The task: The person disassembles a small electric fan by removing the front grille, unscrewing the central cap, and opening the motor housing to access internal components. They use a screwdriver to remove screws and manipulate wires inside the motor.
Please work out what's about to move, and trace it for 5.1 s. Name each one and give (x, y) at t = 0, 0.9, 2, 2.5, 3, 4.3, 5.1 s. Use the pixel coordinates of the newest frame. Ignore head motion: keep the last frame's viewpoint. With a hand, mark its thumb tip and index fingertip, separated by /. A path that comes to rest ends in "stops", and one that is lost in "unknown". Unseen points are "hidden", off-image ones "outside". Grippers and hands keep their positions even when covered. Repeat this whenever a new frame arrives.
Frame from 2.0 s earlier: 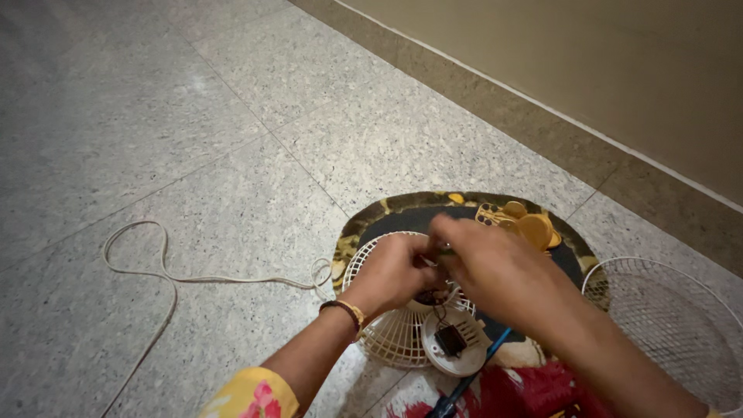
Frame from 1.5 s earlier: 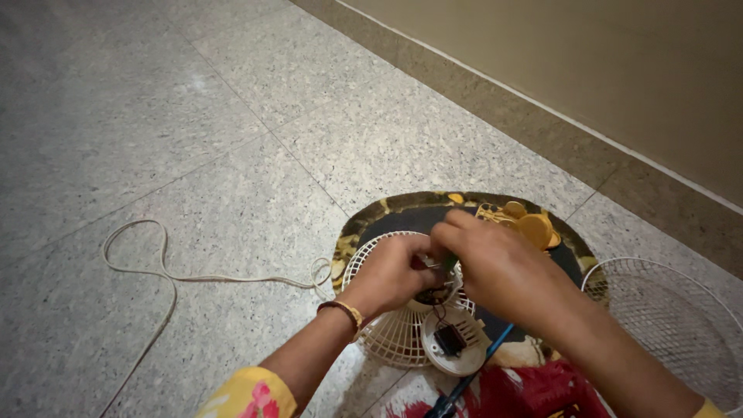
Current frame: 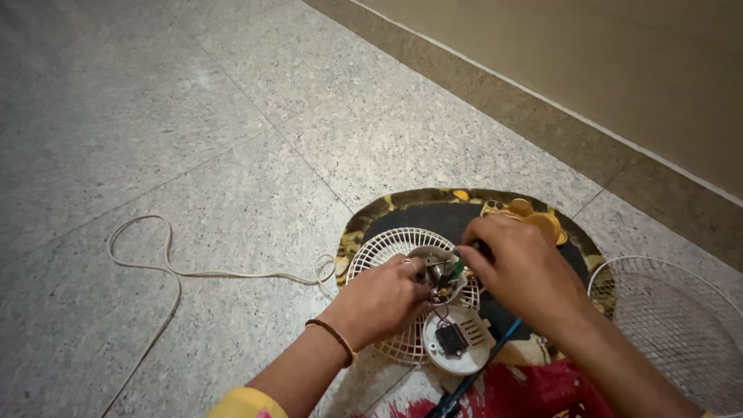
small green-handled screwdriver: (457, 268) (450, 266) (449, 267) (447, 268) hidden (447, 269) (450, 221)
left hand: (425, 307)/(422, 298) (425, 317)/(424, 293) (421, 321)/(423, 293) (422, 319)/(424, 293) (421, 317)/(425, 292) (422, 304)/(424, 290) (419, 302)/(428, 291)
right hand: (461, 255)/(470, 253) (457, 257)/(460, 249) (456, 259)/(462, 246) (455, 250)/(462, 250) (460, 266)/(451, 260) (454, 261)/(439, 239) (459, 240)/(461, 231)

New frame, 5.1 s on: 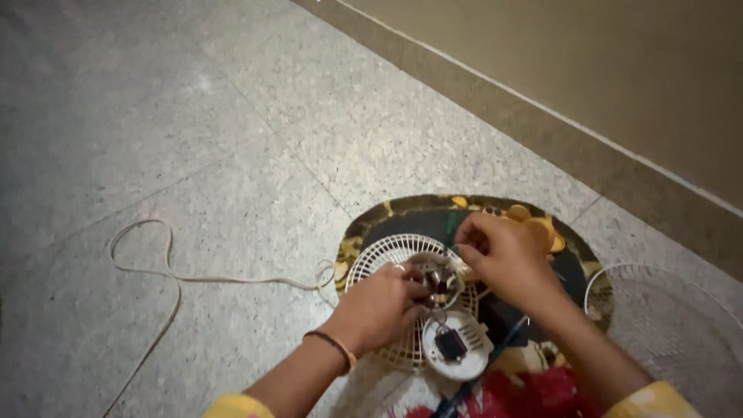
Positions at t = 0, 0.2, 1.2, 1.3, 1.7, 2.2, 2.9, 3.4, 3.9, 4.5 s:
small green-handled screwdriver: (450, 230) (449, 221) (440, 180) (439, 177) (452, 226) (453, 253) (448, 252) (448, 253) hidden hidden
left hand: (419, 311)/(428, 299) (414, 310)/(427, 291) (414, 236)/(414, 218) (417, 235)/(414, 204) (446, 251)/(442, 243) (447, 274)/(444, 259) (442, 271)/(437, 264) (449, 266)/(454, 241) (450, 259)/(427, 263) (447, 250)/(424, 266)
right hand: (459, 249)/(462, 240) (463, 224)/(466, 218) (445, 201)/(440, 185) (439, 187)/(439, 165) (456, 236)/(453, 204) (455, 267)/(455, 235) (456, 261)/(445, 232) (466, 261)/(463, 244) (466, 274)/(457, 249) (447, 270)/(450, 246)

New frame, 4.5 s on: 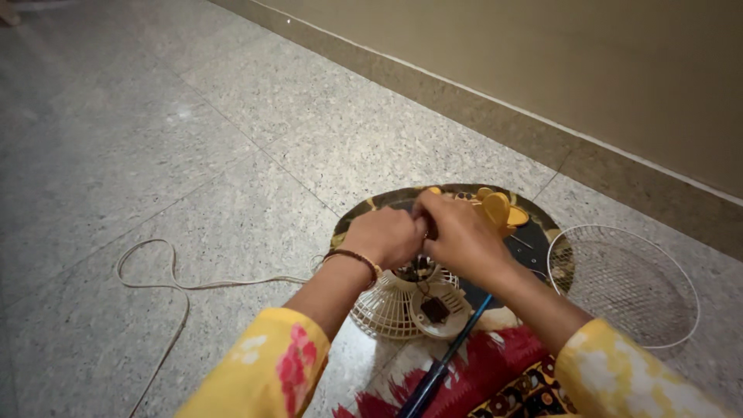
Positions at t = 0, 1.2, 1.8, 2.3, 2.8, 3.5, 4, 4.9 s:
small green-handled screwdriver: hidden hidden hidden (419, 224) hidden hidden hidden (394, 223)
left hand: (422, 221)/(405, 239) (416, 243)/(421, 227) (417, 246)/(424, 231) (419, 248)/(422, 230) (419, 248)/(427, 232) (423, 248)/(430, 233) (424, 249)/(431, 233) (398, 229)/(393, 223)
right hand: (422, 235)/(422, 214) (411, 221)/(426, 217) (419, 247)/(413, 237) (422, 240)/(422, 220) (426, 227)/(433, 220) (422, 236)/(416, 225) (441, 239)/(430, 229) (428, 264)/(423, 256)

